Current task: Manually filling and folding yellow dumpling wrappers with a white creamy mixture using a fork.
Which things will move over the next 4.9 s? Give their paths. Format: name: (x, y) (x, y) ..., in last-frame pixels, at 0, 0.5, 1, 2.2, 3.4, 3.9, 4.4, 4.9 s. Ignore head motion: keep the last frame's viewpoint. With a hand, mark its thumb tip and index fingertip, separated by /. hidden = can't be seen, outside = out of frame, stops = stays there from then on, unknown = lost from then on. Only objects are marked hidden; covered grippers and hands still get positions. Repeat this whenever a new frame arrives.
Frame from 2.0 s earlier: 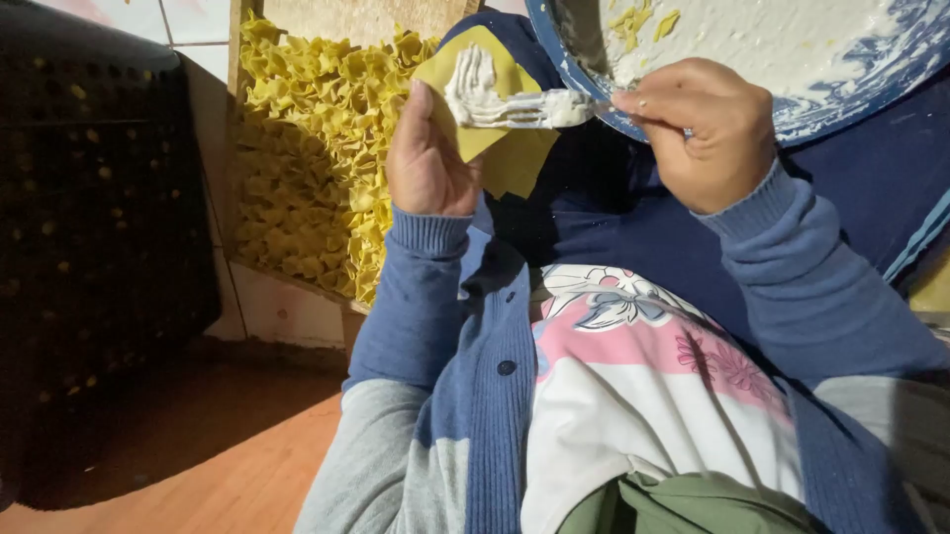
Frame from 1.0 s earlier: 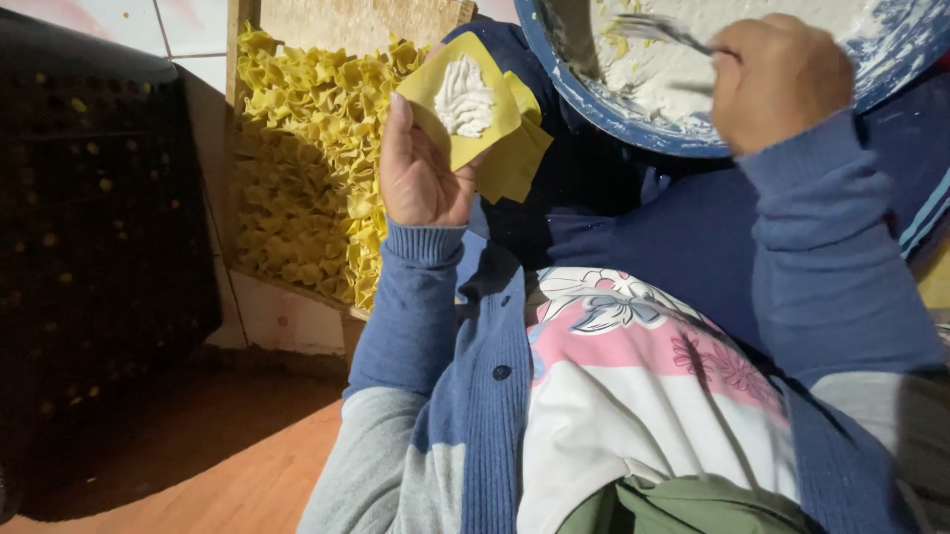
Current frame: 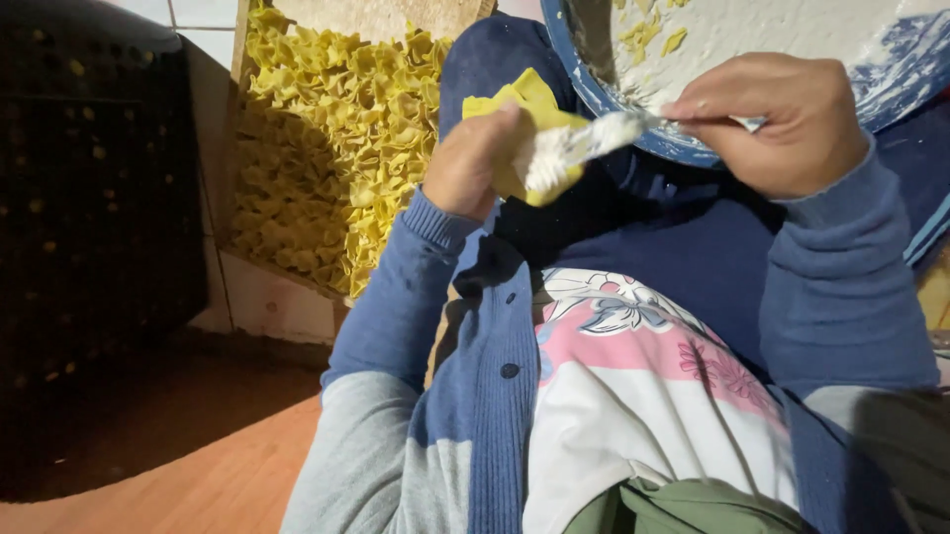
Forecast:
metal fork: (647, 120) (660, 120) (616, 126) (674, 69) (654, 186) (679, 181) (652, 196) (669, 120)
yellow dumpling wrapper: (546, 160) (569, 193) (556, 133) (535, 151) (573, 172) (587, 169) (580, 177) (580, 158)
left hand: (514, 114)/(529, 144) (540, 120)/(568, 152) (507, 109)/(548, 104) (486, 104)/(532, 108) (542, 128)/(590, 117) (579, 163)/(594, 136) (582, 168)/(597, 150) (558, 158)/(578, 137)
right hand: (682, 128)/(677, 105) (700, 117)/(691, 100) (651, 119)/(633, 117) (695, 85)/(691, 78) (593, 158)/(599, 156) (588, 157)/(594, 158) (585, 168)/(588, 165) (621, 147)/(620, 142)

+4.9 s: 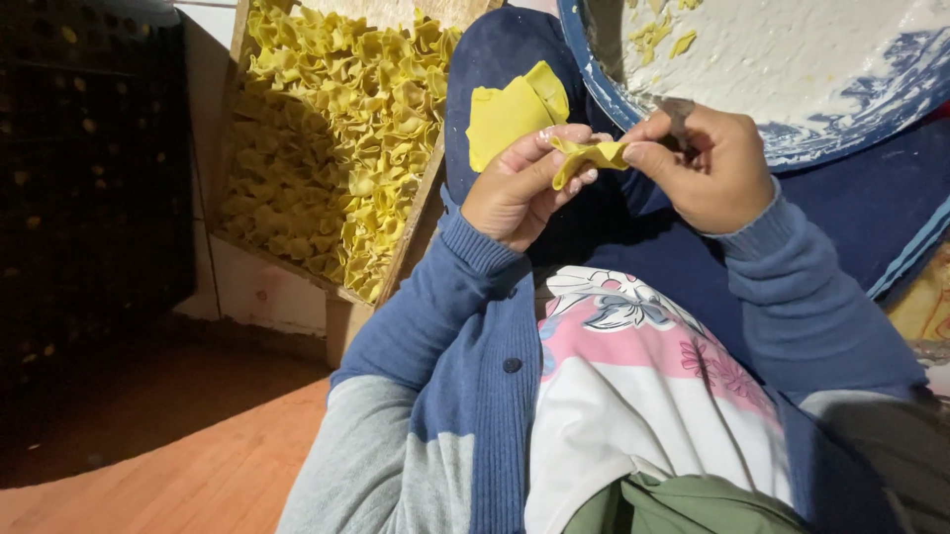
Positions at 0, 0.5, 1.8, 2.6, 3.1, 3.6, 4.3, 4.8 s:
metal fork: (678, 122) (655, 121) (741, 20) (725, 92) (703, 100) (701, 111) (677, 112) (658, 93)
yellow dumpling wrapper: (588, 156) (601, 146) (378, 31) hidden hidden hidden hidden hidden
yellow dumpling wrapper: (509, 122) (509, 122) (509, 122) (509, 122) (528, 118) (521, 121) (455, 153) (428, 153)
yellow dumpling wrapper: hidden hidden hidden hidden hidden hidden (511, 146) (479, 142)
left hand: (567, 155)/(587, 134) (583, 151)/(587, 125) (392, 18)/(383, 26) (526, 121)/(509, 121) (537, 158)/(531, 149) (511, 139)/(508, 150) (439, 141)/(436, 152) (400, 144)/(422, 125)
right hand: (629, 146)/(629, 142) (592, 175)/(619, 128) (701, 63)/(688, 50) (751, 106)/(740, 93) (730, 117)/(713, 106) (730, 133)/(714, 119) (701, 109)/(693, 112) (685, 108)/(674, 101)

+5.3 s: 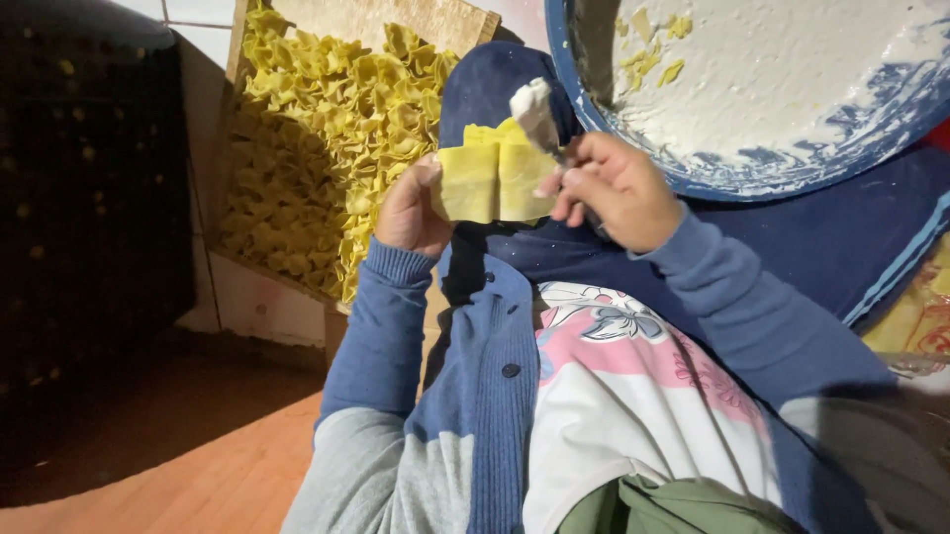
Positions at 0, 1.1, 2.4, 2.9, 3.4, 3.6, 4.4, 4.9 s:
metal fork: (555, 148) (551, 163) (570, 167) (568, 160) (580, 196) (592, 188) (626, 171) (604, 217)
yellow dumpling wrapper: (468, 182) (476, 148) (461, 142) (477, 144) (526, 159) (543, 174) (555, 184) (557, 196)
yellow dumpling wrapper: (528, 182) (514, 162) stops
left hand: (445, 166)/(460, 144) (423, 145)/(456, 118) (409, 143)/(444, 125) (420, 142)/(459, 127) (473, 141)/(520, 124) (503, 151)/(542, 143) (531, 199)/(557, 159) (566, 199)/(564, 177)
right hand: (566, 176)/(560, 169) (573, 164)/(566, 159) (587, 164)/(587, 169) (585, 157)/(581, 162) (564, 184)/(566, 176) (578, 176)/(577, 172) (574, 176)/(589, 166) (563, 203)/(564, 207)

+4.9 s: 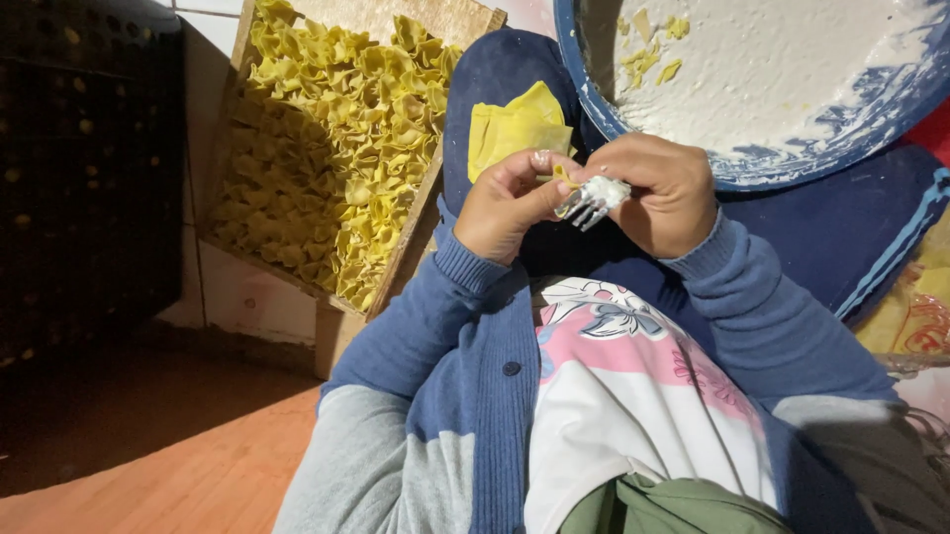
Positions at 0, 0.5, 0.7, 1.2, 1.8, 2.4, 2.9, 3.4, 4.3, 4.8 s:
metal fork: (616, 191) (618, 164) (647, 137) (647, 125) (619, 135) (674, 91) (697, 72) (692, 105) (704, 141) (684, 143)
yellow dumpling wrapper: (566, 179) (570, 184) (572, 174) (583, 166) (600, 155) (404, 50) (360, 51) hidden hidden hidden
yellow dumpling wrapper: (527, 139) (527, 139) (527, 139) (527, 139) (527, 139) (527, 139) (527, 139) (527, 139) (540, 133) (467, 126)
left hand: (575, 183)/(573, 163) (565, 186)/(566, 168) (551, 175)/(558, 157) (572, 167)/(567, 144) (587, 177)/(598, 138) (405, 49)/(401, 49) (371, 38)/(370, 52) (473, 91)/(472, 110) (528, 150)/(526, 157) (429, 112)/(448, 91)
right hand: (576, 177)/(576, 182) (587, 150)/(589, 164) (615, 149)/(616, 149) (603, 146)/(608, 140) (610, 135)/(602, 136) (644, 110)/(645, 94) (664, 95)/(666, 85) (716, 121)/(706, 108) (733, 154)/(722, 160) (699, 142)/(696, 141)

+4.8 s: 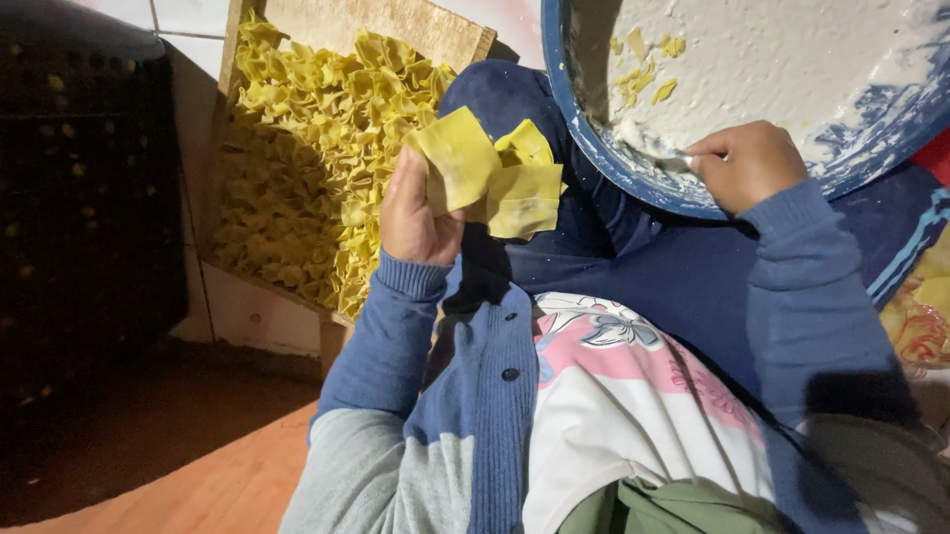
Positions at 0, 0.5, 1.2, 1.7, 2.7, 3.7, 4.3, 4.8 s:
metal fork: (680, 157) (672, 156) (611, 158) (618, 178) (603, 164) (650, 152) (686, 116) (721, 138)
yellow dumpling wrapper: (454, 159) (464, 148) (541, 137) (553, 185) (524, 135) (577, 135) (596, 142) (645, 123)
left hand: (415, 147)/(434, 122) (430, 142)/(458, 113) (493, 123)/(524, 110) (518, 144)/(540, 156) (476, 118)/(521, 110) (516, 90)/(589, 85) (577, 76)/(635, 87) (645, 126)/(646, 95)
right hand: (695, 156)/(692, 154) (684, 160)/(682, 154) (628, 168)/(621, 158) (654, 160)/(634, 175) (631, 159)/(618, 163) (633, 131)/(631, 134) (659, 102)/(653, 117) (662, 111)/(668, 112)

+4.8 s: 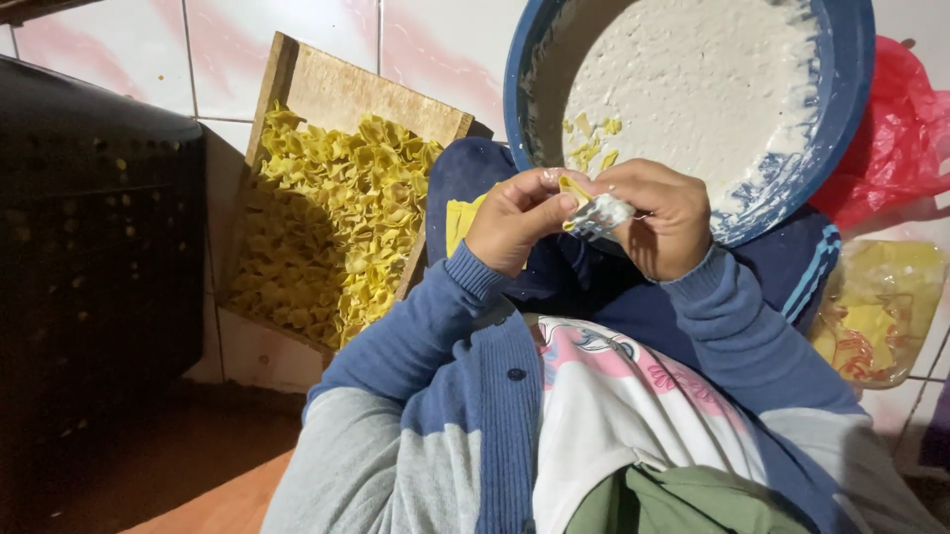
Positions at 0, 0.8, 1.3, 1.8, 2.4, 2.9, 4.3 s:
metal fork: (620, 211) (644, 178) (652, 183) (616, 198) (614, 181) (651, 177) (646, 200)
yellow dumpling wrapper: (576, 197) (578, 208) (590, 207) (596, 204) (455, 171) (346, 116) hidden
left hand: (579, 198)/(582, 174) (564, 204)/(574, 187) (578, 207)/(574, 185) (579, 217)/(590, 190) (460, 180)/(447, 177) (348, 115)/(345, 127) (476, 210)/(475, 200)
right hand: (580, 193)/(584, 193) (612, 206)/(615, 196) (617, 194)/(617, 196) (601, 196)/(607, 197) (596, 195)/(596, 190) (635, 192)/(633, 187) (664, 213)/(654, 201)

